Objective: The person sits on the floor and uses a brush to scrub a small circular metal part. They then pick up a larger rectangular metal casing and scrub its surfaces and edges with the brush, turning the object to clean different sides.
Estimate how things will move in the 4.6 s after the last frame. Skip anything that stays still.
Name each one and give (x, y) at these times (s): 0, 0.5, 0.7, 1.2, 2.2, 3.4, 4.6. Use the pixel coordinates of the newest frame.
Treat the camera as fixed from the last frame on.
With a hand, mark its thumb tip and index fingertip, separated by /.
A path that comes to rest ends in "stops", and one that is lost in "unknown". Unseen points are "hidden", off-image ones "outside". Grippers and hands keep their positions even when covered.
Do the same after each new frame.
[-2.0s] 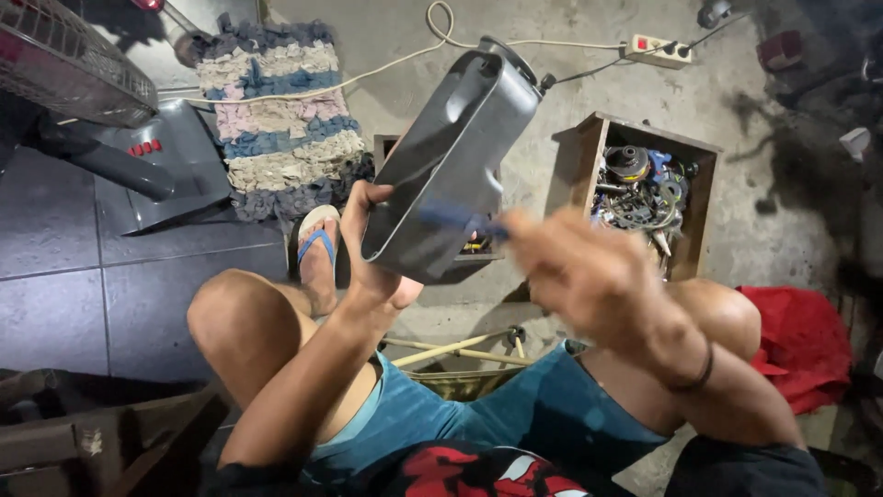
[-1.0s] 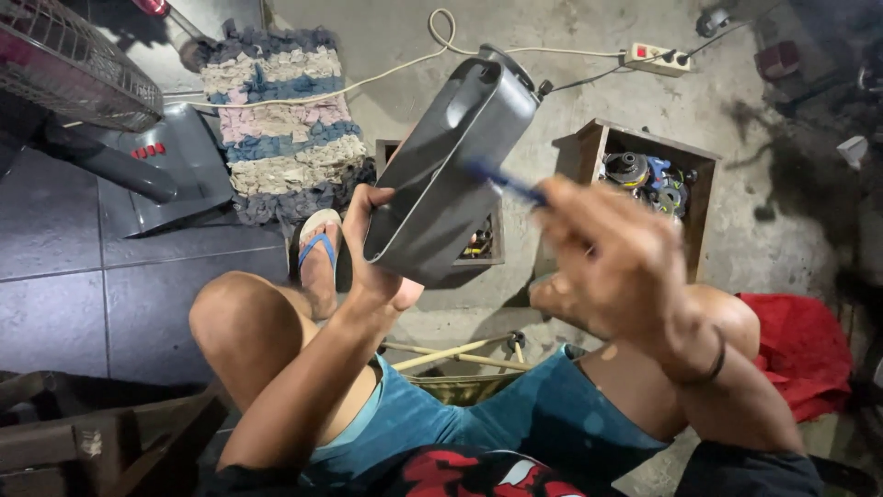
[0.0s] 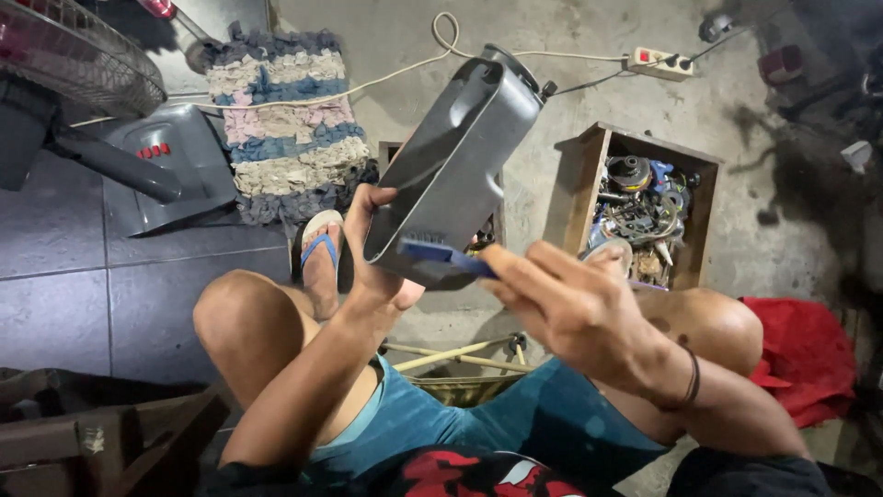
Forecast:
gray rectangular metal casing: (454, 168) (454, 167) (455, 168) (457, 170) (454, 167) (455, 168) (481, 197)
blue-handled scrub brush: (476, 266) (501, 228) (528, 202) (490, 254) (543, 187) (505, 220) (594, 104)
left hand: (388, 188)/(426, 182) (390, 188)/(418, 184) (393, 188)/(424, 146) (394, 190)/(423, 159) (393, 192)/(426, 150) (396, 189)/(453, 174) (434, 198)/(443, 206)
right hand: (490, 278)/(486, 255) (539, 236)/(519, 239) (537, 224)/(537, 190) (519, 260)/(503, 246) (554, 210)/(557, 177) (525, 240)/(518, 213) (599, 152)/(582, 149)

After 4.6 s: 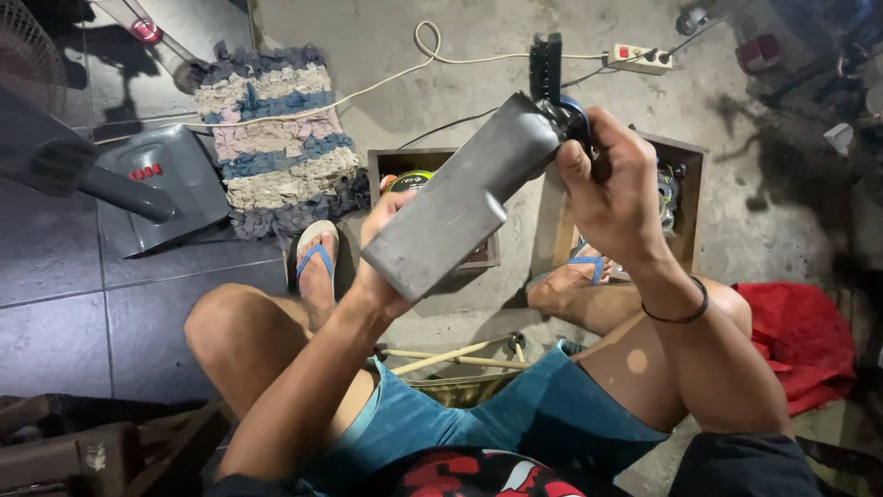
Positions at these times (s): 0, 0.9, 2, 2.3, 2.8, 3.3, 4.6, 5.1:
gray rectangular metal casing: (462, 196) (482, 199) (481, 193) (483, 194) (486, 194) (495, 195) (486, 186) (487, 189)
blue-handled scrub brush: (563, 99) (600, 106) (583, 150) (575, 177) (565, 191) (546, 211) (572, 160) (584, 143)
left hand: (418, 201)/(427, 208) (446, 210)/(468, 144) (442, 211)/(467, 217) (443, 212)/(465, 211) (453, 219)/(473, 206) (472, 223)/(496, 213) (471, 225)/(466, 218) (472, 227)/(466, 218)
right hand: (571, 145)/(556, 144) (592, 138)/(595, 107) (594, 171)/(593, 151) (587, 194)/(584, 182) (575, 210)/(567, 188) (557, 229)/(548, 210) (587, 162)/(583, 151) (581, 152)/(608, 144)

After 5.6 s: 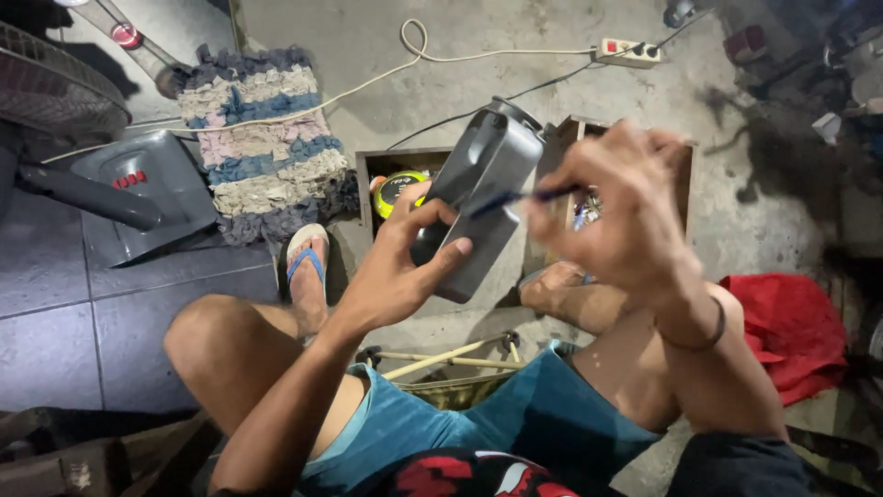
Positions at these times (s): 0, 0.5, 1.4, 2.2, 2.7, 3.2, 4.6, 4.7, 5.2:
blue-handled scrub brush: (535, 195) (565, 168) (533, 206) (551, 190) (569, 164) (523, 197) (509, 209) (511, 207) (552, 159)
left hand: (467, 240)/(456, 235) (464, 241)/(455, 235) (463, 234)/(451, 235) (451, 233)/(439, 244) (450, 235)/(446, 239) (461, 235)/(452, 235) (466, 236)/(453, 228) stops
right hand: (534, 207)/(557, 197) (558, 179)/(590, 171) (533, 208)/(545, 216) (557, 183)/(571, 213) (571, 163)/(581, 193) (529, 195)/(534, 212) (505, 215)/(529, 230) (508, 214)/(530, 229) (544, 159)/(571, 185)

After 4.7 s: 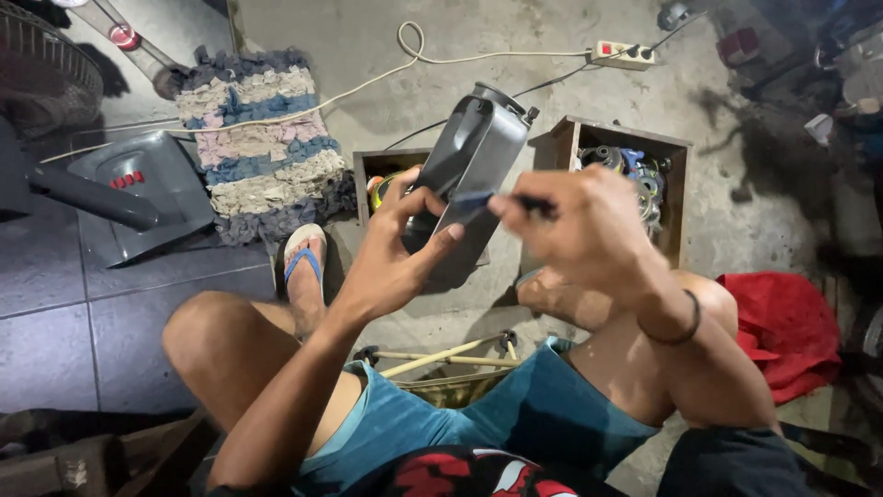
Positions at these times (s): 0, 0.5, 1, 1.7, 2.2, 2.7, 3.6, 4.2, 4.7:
gray rectangular metal casing: (466, 188) (470, 187) (468, 187) (466, 184) (469, 185) (471, 187) (417, 152) (424, 148) (466, 184)
blue-handled scrub brush: (505, 202) (544, 154) (512, 191) (527, 173) (506, 208) (539, 165) (488, 178) (507, 191) (587, 132)
left hand: (460, 232)/(447, 225) (462, 234)/(450, 226) (462, 232)/(451, 227) (457, 229)/(445, 219) (460, 231)/(449, 221) (461, 231)/(448, 223) (415, 200)/(349, 146) (436, 207)/(353, 141) (330, 206)/(388, 163)
right hand: (501, 209)/(524, 224) (536, 154)/(563, 179) (509, 195)/(531, 216) (523, 178)/(547, 197) (504, 214)/(531, 233) (531, 168)/(564, 198) (443, 220)/(469, 171) (477, 214)/(483, 160) (566, 160)/(530, 121)

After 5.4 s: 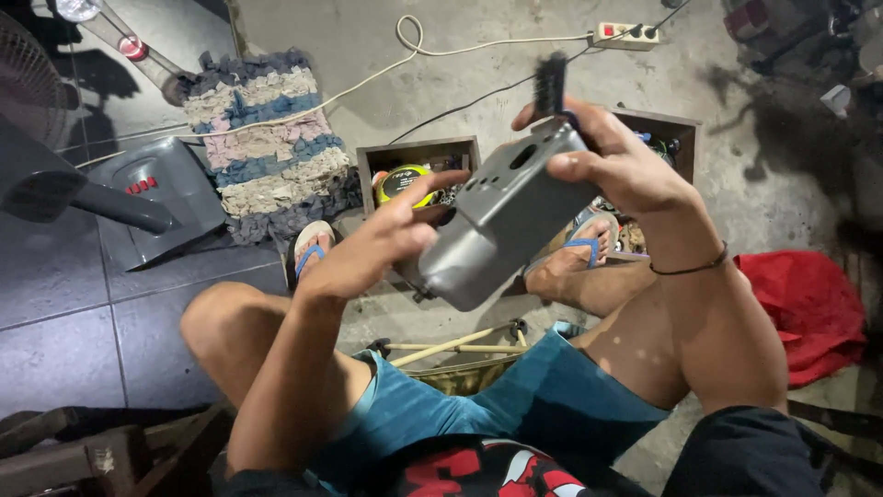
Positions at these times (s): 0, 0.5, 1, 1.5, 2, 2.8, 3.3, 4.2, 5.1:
gray rectangular metal casing: (505, 211) (486, 186) (495, 165) (465, 132) (447, 144) (450, 149) (467, 152) stops
blue-handled scrub brush: (563, 113) (529, 98) (546, 69) (543, 71) (516, 102) (492, 144) (536, 140) (481, 203) (520, 150)
left hand: (431, 233)/(473, 178) (485, 270)/(452, 184) (491, 231)/(470, 153) (472, 190)/(442, 148) (455, 220)/(424, 160) (461, 219)/(432, 170) (472, 225)/(443, 176) (468, 241)/(447, 172) (471, 232)/(435, 142)
right hand: (553, 163)/(524, 130) (499, 138)/(493, 116) (515, 115)/(509, 86) (540, 77)/(549, 74) (528, 113)/(511, 82) (482, 163)/(492, 148) (524, 144)/(531, 132) (466, 206)/(476, 184) (499, 156)/(518, 138)

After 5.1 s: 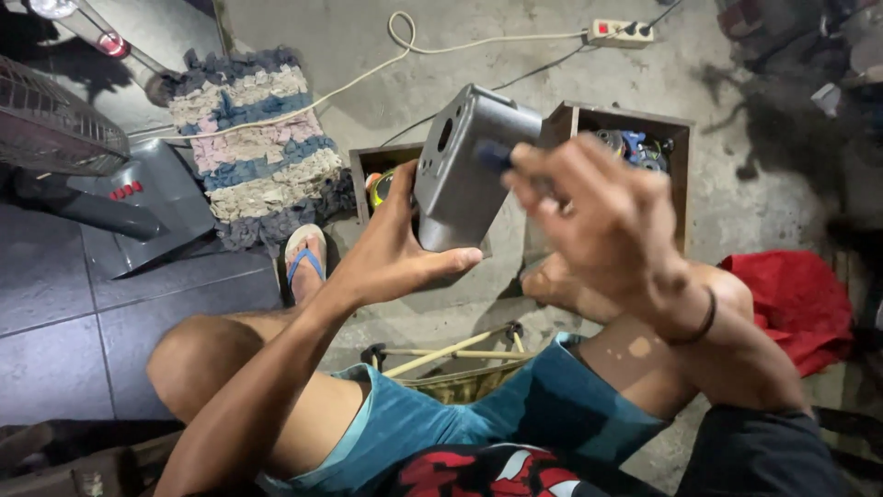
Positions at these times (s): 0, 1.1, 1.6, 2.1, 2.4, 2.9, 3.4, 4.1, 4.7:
gray rectangular metal casing: (473, 171) (467, 160) (459, 151) (453, 145) (450, 143) (451, 145) (452, 141) (462, 152) (473, 164)
blue-handled scrub brush: (528, 171) (529, 179) (495, 219) (526, 180) (523, 182) (504, 208) (516, 193) (513, 198) (535, 166)
left hand: (477, 255)/(437, 158) (477, 247)/(435, 161) (472, 242)/(429, 164) (465, 236)/(426, 154) (465, 236)/(418, 144) (467, 241)/(420, 152) (466, 238)/(420, 146) (473, 246)/(429, 155) (481, 250)/(435, 157)
right hand: (507, 178)/(526, 159) (519, 177)/(530, 173) (487, 227)/(496, 213) (518, 183)/(528, 179) (509, 191)/(527, 180) (499, 217)/(503, 206) (507, 199)/(522, 192) (514, 197)/(515, 211) (515, 166)/(530, 155)

